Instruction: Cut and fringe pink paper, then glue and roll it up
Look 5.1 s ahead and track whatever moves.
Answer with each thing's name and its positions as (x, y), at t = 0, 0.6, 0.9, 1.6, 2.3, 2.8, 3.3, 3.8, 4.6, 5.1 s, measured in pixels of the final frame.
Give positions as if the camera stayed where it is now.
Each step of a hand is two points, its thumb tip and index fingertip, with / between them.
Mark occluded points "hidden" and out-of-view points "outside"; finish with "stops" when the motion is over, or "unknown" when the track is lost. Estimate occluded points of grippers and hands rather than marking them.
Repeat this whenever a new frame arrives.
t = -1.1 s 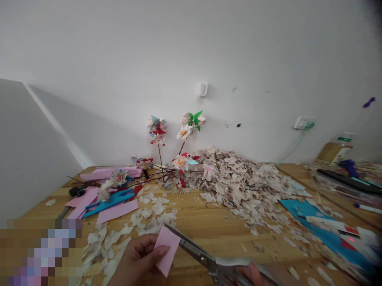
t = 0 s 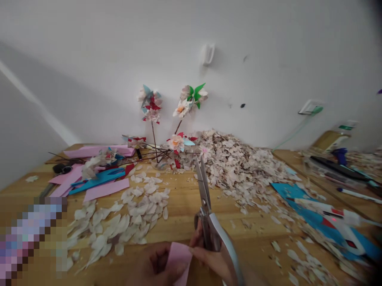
small folded pink paper: (179, 263) (167, 252) (168, 253) (170, 256) (171, 261) (171, 262) (170, 255) (170, 257) (169, 262) (170, 261)
silver scissors: (207, 214) (205, 222) (204, 244) (205, 250) (207, 253) (208, 254) (210, 248) (206, 250) (208, 252) (209, 252)
left hand: (189, 262)/(192, 261) (173, 242)/(176, 246) (174, 248)/(180, 258) (173, 253)/(182, 255) (174, 255)/(182, 255) (177, 255)/(177, 255) (170, 250)/(180, 243) (170, 250)/(179, 256) (173, 251)/(174, 258) (174, 251)/(173, 261)
right hand: (189, 245)/(198, 237) (210, 247)/(212, 224) (220, 283)/(208, 227) outside/(208, 235) outside/(219, 254) outside/(223, 258) (228, 271)/(218, 248) outside/(220, 254) outside/(222, 258) outside/(224, 258)

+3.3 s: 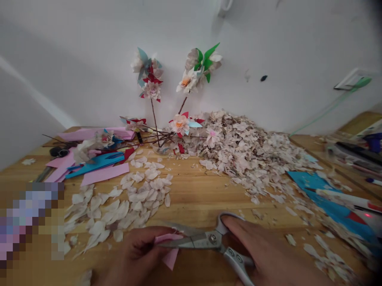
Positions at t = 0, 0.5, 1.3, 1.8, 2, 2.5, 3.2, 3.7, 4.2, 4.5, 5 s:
left hand: (170, 242)/(181, 237) (170, 241)/(180, 249) (174, 244)/(175, 251) (174, 243)/(173, 254) (171, 238)/(179, 235) (167, 235)/(176, 249) (169, 237)/(176, 251) (171, 239)/(171, 256) (170, 238)/(175, 257) (167, 239)/(176, 251) (169, 237)/(176, 254)
right hand: (235, 264)/(224, 239) (231, 283)/(226, 246) outside/(228, 249) outside/(230, 250) (232, 264)/(227, 243) (231, 268)/(229, 248) (234, 269)/(231, 252) (235, 279)/(230, 248) (238, 265)/(229, 248) (233, 256)/(227, 247) (238, 262)/(231, 251)

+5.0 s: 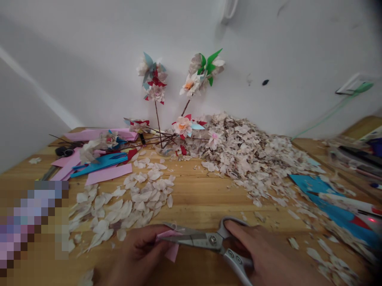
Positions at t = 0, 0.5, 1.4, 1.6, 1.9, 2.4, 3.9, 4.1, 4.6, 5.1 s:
left hand: (173, 237)/(179, 253) (176, 239)/(176, 252) (172, 237)/(180, 251) (174, 238)/(178, 252) (175, 239)/(175, 251) (178, 239)/(176, 251) (178, 240)/(178, 253) (179, 241)/(181, 244) (176, 238)/(176, 256) (175, 238)/(176, 256)
right hand: (241, 264)/(234, 253) (242, 273)/(234, 251) (238, 263)/(233, 251) (244, 265)/(234, 251) (238, 265)/(233, 248) (241, 278)/(232, 249) (238, 274)/(231, 249) (239, 276)/(231, 247) (243, 264)/(234, 251) (238, 261)/(231, 249)

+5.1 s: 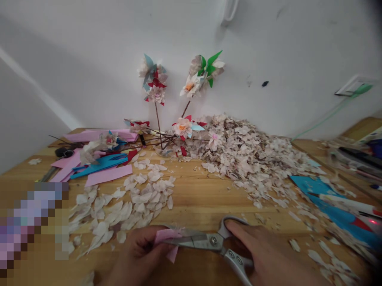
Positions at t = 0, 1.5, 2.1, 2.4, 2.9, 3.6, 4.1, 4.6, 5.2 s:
left hand: (175, 240)/(176, 259) (175, 241)/(178, 251) (178, 240)/(177, 253) (179, 241)/(177, 250) (175, 243)/(176, 258) (177, 243)/(176, 262) (181, 247)/(182, 253) (173, 248)/(176, 265) (177, 245)/(178, 264)
right hand: (238, 263)/(232, 251) (241, 260)/(231, 248) (237, 278)/(233, 250) (239, 267)/(233, 249) (239, 259)/(230, 243) (239, 271)/(234, 253) (237, 275)/(231, 249) (248, 269)/(232, 248) (238, 260)/(229, 246)

